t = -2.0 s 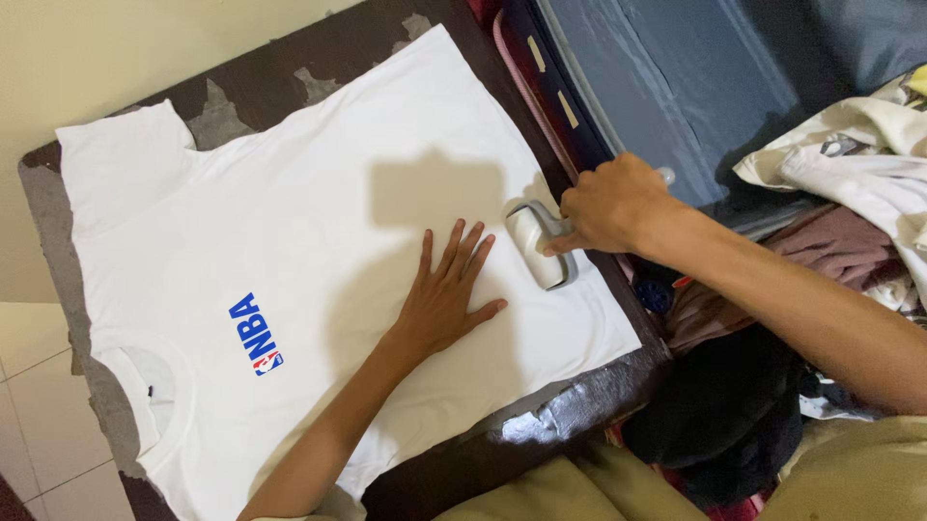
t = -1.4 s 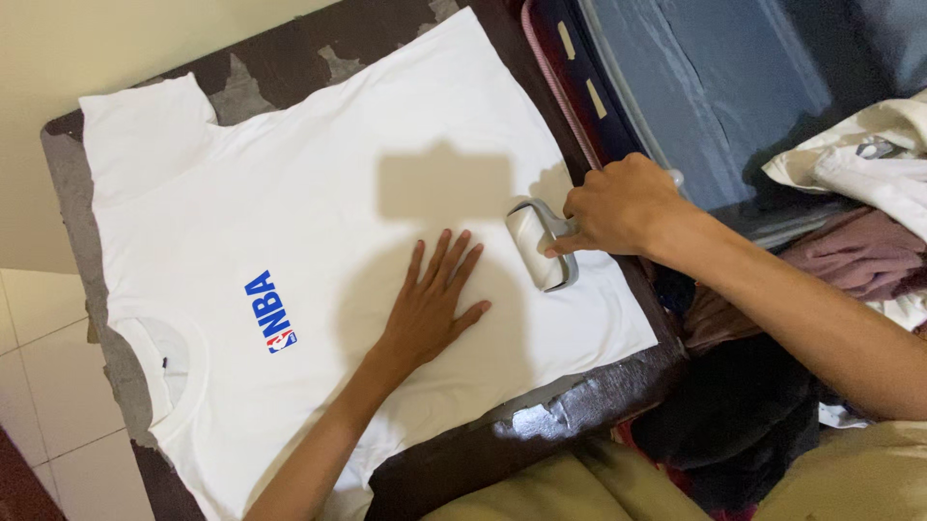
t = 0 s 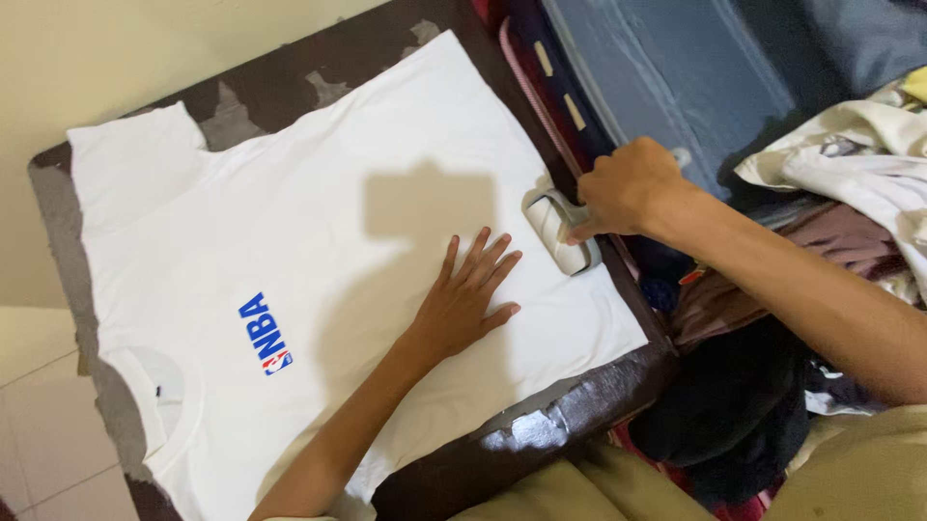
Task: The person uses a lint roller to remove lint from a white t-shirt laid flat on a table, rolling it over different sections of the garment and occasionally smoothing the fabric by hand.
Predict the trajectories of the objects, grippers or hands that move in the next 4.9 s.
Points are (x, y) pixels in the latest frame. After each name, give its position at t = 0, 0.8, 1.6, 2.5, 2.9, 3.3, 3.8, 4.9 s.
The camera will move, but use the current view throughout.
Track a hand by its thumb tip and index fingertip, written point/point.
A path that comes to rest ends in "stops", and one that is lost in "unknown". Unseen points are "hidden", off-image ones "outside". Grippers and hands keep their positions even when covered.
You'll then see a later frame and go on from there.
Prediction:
grey lint roller: (568, 229) (562, 239) (544, 250) (501, 271) (506, 271) (548, 243) (514, 262) (491, 266)
left hand: (517, 310)/(516, 253) (518, 301)/(509, 255) (503, 306)/(489, 250) (455, 327)/(436, 264) (458, 328)/(435, 264) (479, 310)/(462, 247) (475, 313)/(457, 250) (446, 321)/(422, 259)
right hand: (568, 250)/(607, 219) (568, 257)/(610, 223) (548, 266)/(574, 230) (507, 290)/(538, 252) (511, 289)/(559, 251) (551, 261)/(577, 215) (518, 284)/(547, 241) (496, 289)/(525, 240)

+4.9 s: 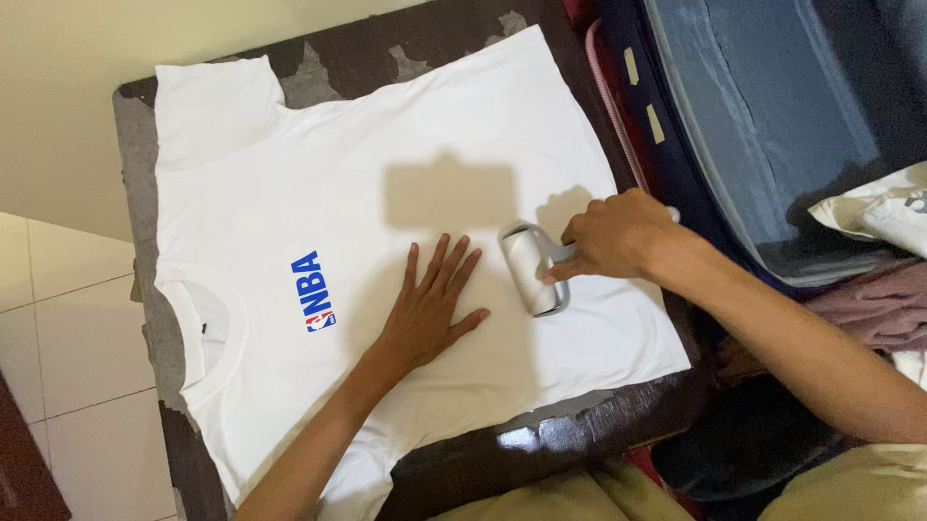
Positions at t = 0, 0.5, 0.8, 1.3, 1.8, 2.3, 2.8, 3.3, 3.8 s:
grey lint roller: (543, 266) (530, 273) (528, 273) (485, 289) (528, 275) (526, 280) (589, 268) (584, 266) (543, 277)
left hand: (487, 314)/(474, 250) (482, 313)/(467, 249) (478, 314)/(463, 251) (452, 322)/(435, 255) (457, 320)/(438, 255) (493, 318)/(479, 248) (546, 327)/(547, 258) (531, 322)/(526, 256) (485, 325)/(470, 253)
right hand: (547, 289)/(579, 246) (534, 290)/(575, 255) (533, 294)/(571, 256) (488, 309)/(525, 269) (528, 297)/(570, 260) (530, 300)/(568, 264) (594, 286)/(624, 251) (594, 286)/(624, 248) (545, 297)/(602, 279)

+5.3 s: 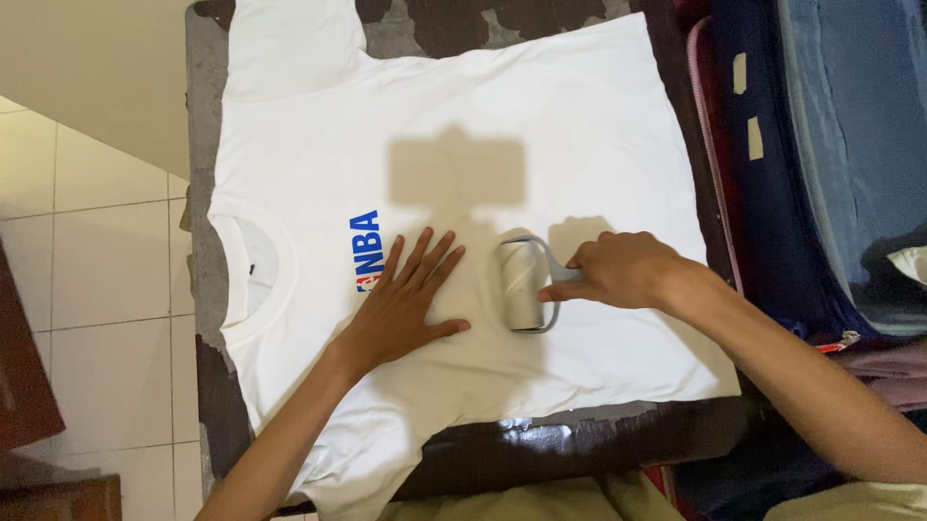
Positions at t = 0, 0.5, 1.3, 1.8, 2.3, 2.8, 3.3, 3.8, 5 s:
grey lint roller: (533, 282) (511, 282) (465, 288) (407, 286) (356, 289) (307, 288) (353, 295) (309, 290) (455, 272)
left hand: (468, 328)/(458, 246) (430, 305)/(423, 243) (248, 293)/(246, 250) (229, 297)/(217, 300) (215, 302)/(200, 282) (179, 324)/(186, 298) (212, 317)/(205, 305) (197, 318)/(191, 304) (247, 300)/(251, 271)
right hand: (540, 302)/(586, 287) (510, 303)/(558, 288) (434, 303)/(502, 299) (365, 303)/(441, 305) (304, 306)/(373, 302) (248, 312)/(317, 303) (334, 315)/(313, 308) (295, 310)/(260, 312) (428, 290)/(487, 290)

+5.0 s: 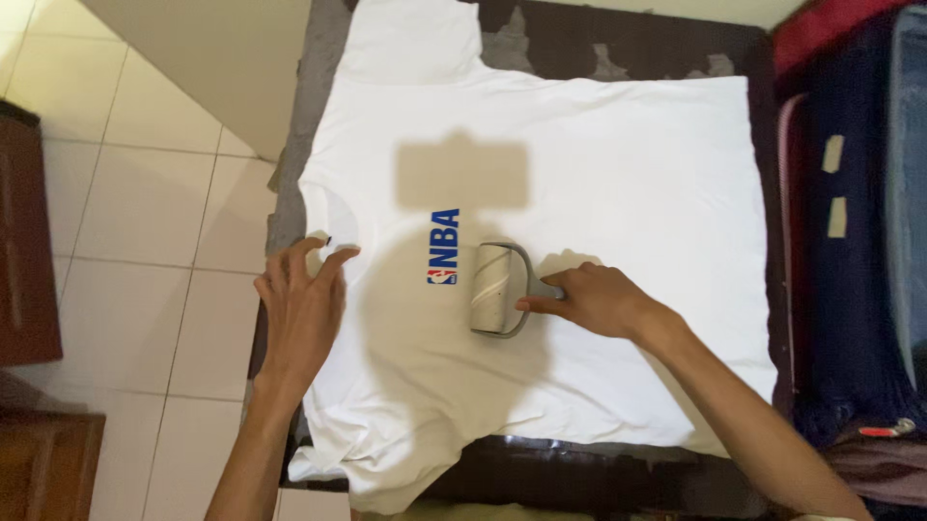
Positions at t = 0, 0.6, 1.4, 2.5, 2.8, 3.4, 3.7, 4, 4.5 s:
grey lint roller: (507, 289) (509, 279) (509, 279) (502, 219) (500, 213) (531, 214) (519, 213) (569, 217) (558, 217)
white NBA t-shirt: (529, 263) (529, 263) (524, 222) (522, 182) stops
left hand: (341, 280)/(352, 253) (436, 152)/(421, 104) (453, 90)/(437, 42) (447, 176)/(444, 131) (465, 218)/(470, 171) (475, 216)/(477, 179) (509, 219)/(511, 173) (529, 229)/(540, 182) (559, 237)/(563, 189)
right hand: (520, 307)/(569, 318) (620, 176)/(643, 149) (645, 94)/(685, 58) (540, 209)/(556, 215) (526, 218)/(551, 210) (563, 224)/(585, 194) (558, 224)/(577, 193) (617, 229)/(631, 196) (613, 211)/(631, 209)

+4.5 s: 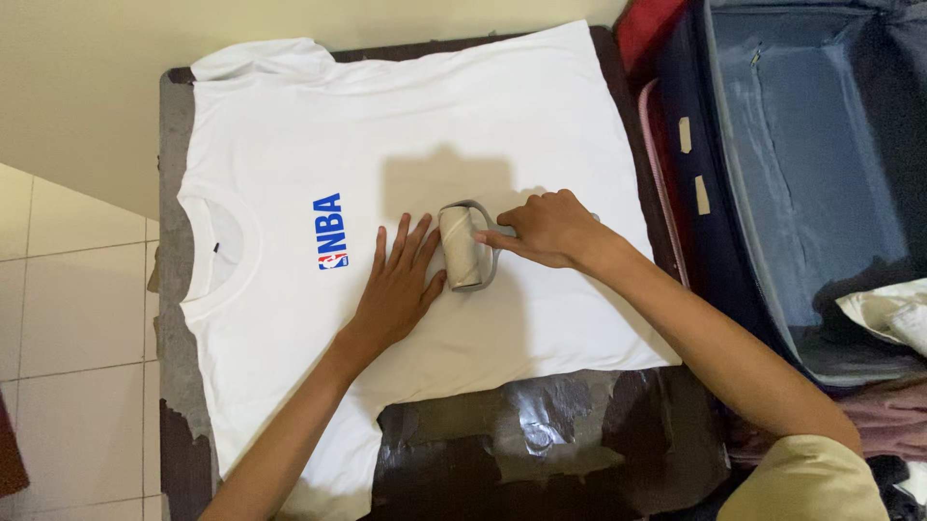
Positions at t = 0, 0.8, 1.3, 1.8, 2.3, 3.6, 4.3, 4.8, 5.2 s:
grey lint roller: (475, 245) (508, 238) (529, 235) (538, 240) (585, 239) (634, 236) (635, 258) (641, 288) (634, 287)
left hand: (443, 275)/(435, 229) (459, 259)/(456, 217) (502, 263)/(501, 219) (519, 266)/(515, 218) (548, 277)/(553, 230) (611, 291)/(614, 238) (626, 309)/(628, 255) (645, 336)/(644, 272) (643, 337)/(640, 270)
right hand: (478, 243)/(510, 233) (521, 233)/(552, 229) (552, 230)/(590, 232) (568, 232)/(599, 231) (612, 229)/(665, 238) (666, 230)/(698, 227) (693, 257)/(726, 261) (689, 296)/(723, 294) (691, 294)/(713, 296)

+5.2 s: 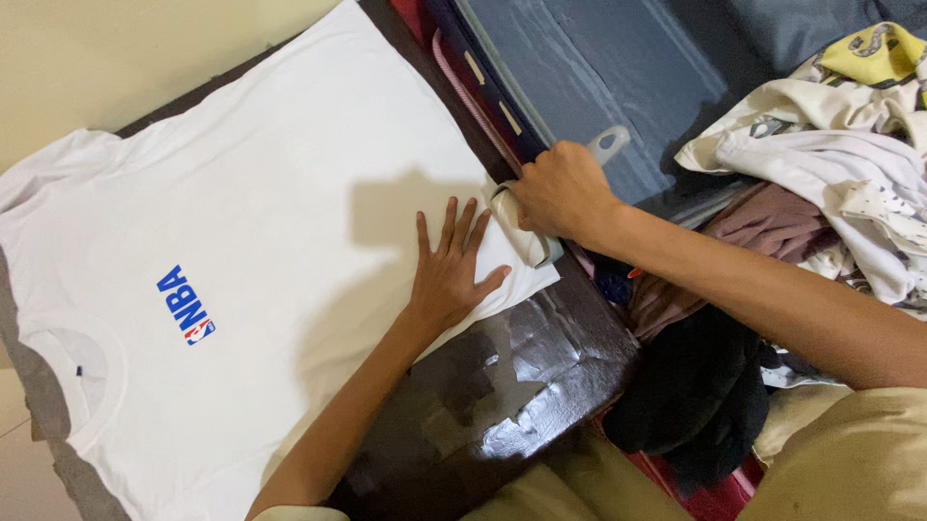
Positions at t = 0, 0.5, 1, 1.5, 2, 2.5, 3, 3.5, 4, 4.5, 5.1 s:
grey lint roller: (524, 221) (515, 221) (510, 222) (502, 226) (496, 230) (511, 215) stops
left hand: (509, 270)/(482, 210) (492, 266)/(470, 213) (490, 270)/(462, 210) (478, 274)/(451, 213) (479, 273)/(451, 215) (495, 258)/(471, 208) (497, 263)/(478, 209) (497, 263)/(472, 207) (493, 262)/(471, 209) stops
right hand: (534, 214)/(552, 208) (521, 207)/(532, 208) (513, 212)/(524, 205) (511, 216)/(522, 213) (501, 220)/(527, 212) (515, 206)/(529, 199) (521, 202)/(530, 206) (512, 208)/(524, 209) (517, 213)/(526, 213) (520, 211)/(530, 213) (523, 210)/(535, 211)

